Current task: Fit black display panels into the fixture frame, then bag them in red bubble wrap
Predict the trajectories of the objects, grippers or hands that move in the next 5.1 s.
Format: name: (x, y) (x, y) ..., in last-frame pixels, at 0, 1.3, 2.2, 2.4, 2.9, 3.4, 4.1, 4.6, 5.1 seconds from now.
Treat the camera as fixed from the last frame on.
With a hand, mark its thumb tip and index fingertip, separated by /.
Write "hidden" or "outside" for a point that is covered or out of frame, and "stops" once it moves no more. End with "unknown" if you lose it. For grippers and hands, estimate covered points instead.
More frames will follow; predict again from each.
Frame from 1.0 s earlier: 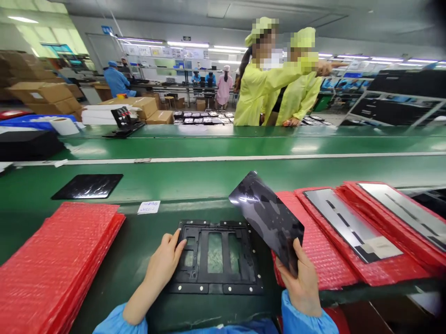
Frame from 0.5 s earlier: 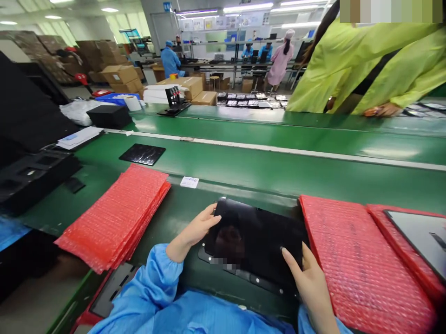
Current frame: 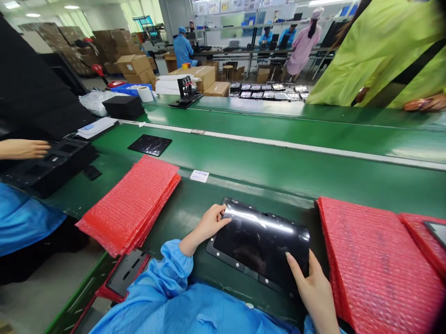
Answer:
black display panel: (261, 243) (263, 242) (269, 241) (267, 241) (277, 251) (283, 233) (294, 240) (348, 190) (284, 169)
left hand: (229, 220)/(229, 210) (227, 221)/(228, 212) (227, 241)/(228, 213) (230, 237)/(227, 212) (228, 224)/(233, 213) (215, 208)/(216, 198) (234, 227)/(235, 213) (260, 181)/(257, 177) (248, 156)/(246, 153)
right hand: (289, 254)/(303, 241) (288, 254)/(303, 243) (278, 254)/(286, 235) (257, 229)/(259, 217) (279, 229)/(281, 218) (307, 271)/(300, 249) (316, 260)/(306, 242) (356, 291)/(341, 272) outside/(421, 315)

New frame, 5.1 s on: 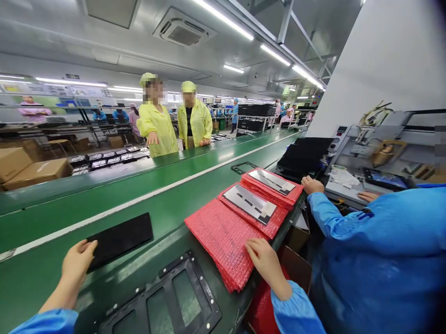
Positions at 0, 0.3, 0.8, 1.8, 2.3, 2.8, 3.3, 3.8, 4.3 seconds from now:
black display panel: (120, 240) outside stops
black display panel: hidden hidden (232, 227) (177, 270) (169, 324) (152, 328) (153, 324) (158, 315) (165, 312)
red bubble wrap bag: (223, 237) (219, 241) (205, 258) hidden hidden hidden hidden hidden hidden
left hand: (105, 240)/(99, 239) (181, 240)/(184, 241) (199, 251)/(203, 245) unknown
right hand: (245, 244)/(241, 244) (228, 239)/(232, 222) (217, 248)/(219, 232) (197, 262)/(194, 251) (192, 282)/(183, 272) (198, 265)/(180, 283) (189, 282)/(184, 272) (193, 275)/(192, 270) (199, 284)/(195, 267)

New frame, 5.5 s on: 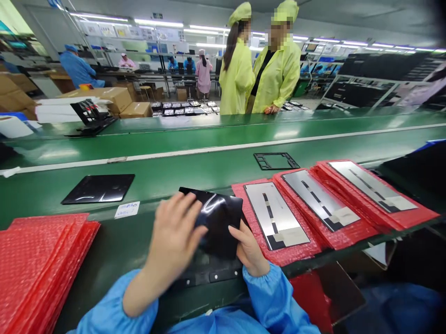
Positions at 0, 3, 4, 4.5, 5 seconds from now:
black display panel: (213, 223) (247, 196) (202, 246) stops
thin black plastic frame: (276, 161) (196, 251) hidden hidden hidden
left hand: (202, 228)/(202, 203) (164, 242)/(169, 235) (164, 238)/(168, 222) (170, 247)/(168, 232) (171, 247)/(168, 231)
right hand: (230, 226)/(229, 209) (250, 231)/(261, 213) (226, 239)/(232, 220) (225, 243)/(232, 222) unknown

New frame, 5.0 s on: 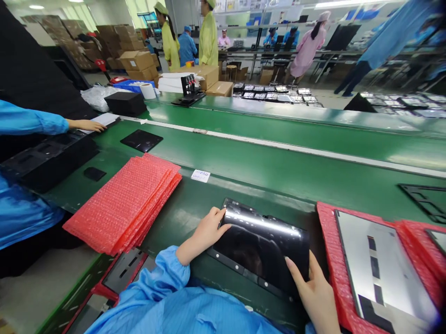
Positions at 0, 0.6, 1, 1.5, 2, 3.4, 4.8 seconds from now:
black display panel: (262, 244) (260, 247) (259, 244) (258, 245) (258, 245) (264, 235) (254, 163)
left hand: (228, 225)/(228, 210) (228, 226)/(229, 214) (226, 223)/(228, 214) (228, 252)/(229, 216) (230, 232)/(226, 212) (218, 208)/(223, 201) (264, 170)/(257, 165)

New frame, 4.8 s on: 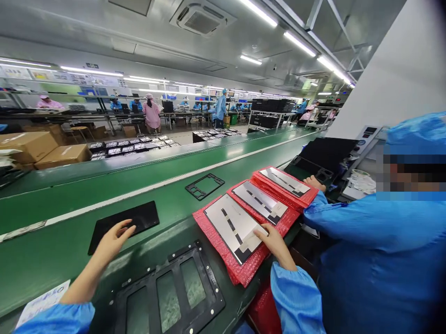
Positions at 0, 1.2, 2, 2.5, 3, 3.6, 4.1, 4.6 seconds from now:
black display panel: (125, 225) (31, 273) stops
black display panel: hidden (166, 311) (167, 300) (169, 304) (172, 302) (155, 302) (158, 295) (160, 288)
clear protective film: hidden hidden outside (191, 330) (171, 327) (176, 248) (174, 248) (173, 278)
left hand: (136, 226)/(132, 223) (123, 284)/(132, 279) outside outside outside (131, 242)/(145, 231) (125, 249)/(140, 236) (137, 259)/(142, 235)

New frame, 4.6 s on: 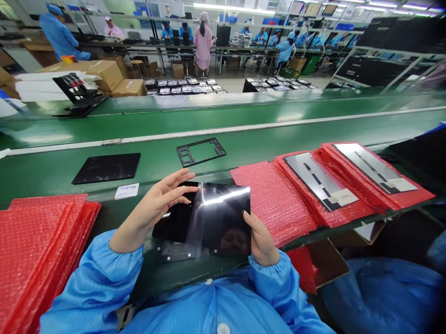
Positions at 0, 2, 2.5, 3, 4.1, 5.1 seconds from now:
black display panel: (206, 218) (228, 199) (242, 199) (253, 200) (216, 223) (204, 226)
thin black plastic frame: (201, 151) (201, 151) (166, 153) (153, 167) hidden hidden
left hand: (186, 187)/(190, 169) (169, 187)/(185, 195) (157, 152)/(150, 151) (131, 172)/(137, 169) (152, 205)/(180, 206) (174, 221)/(171, 211)
right hand: (242, 211)/(236, 202) (253, 220)/(254, 207) unknown

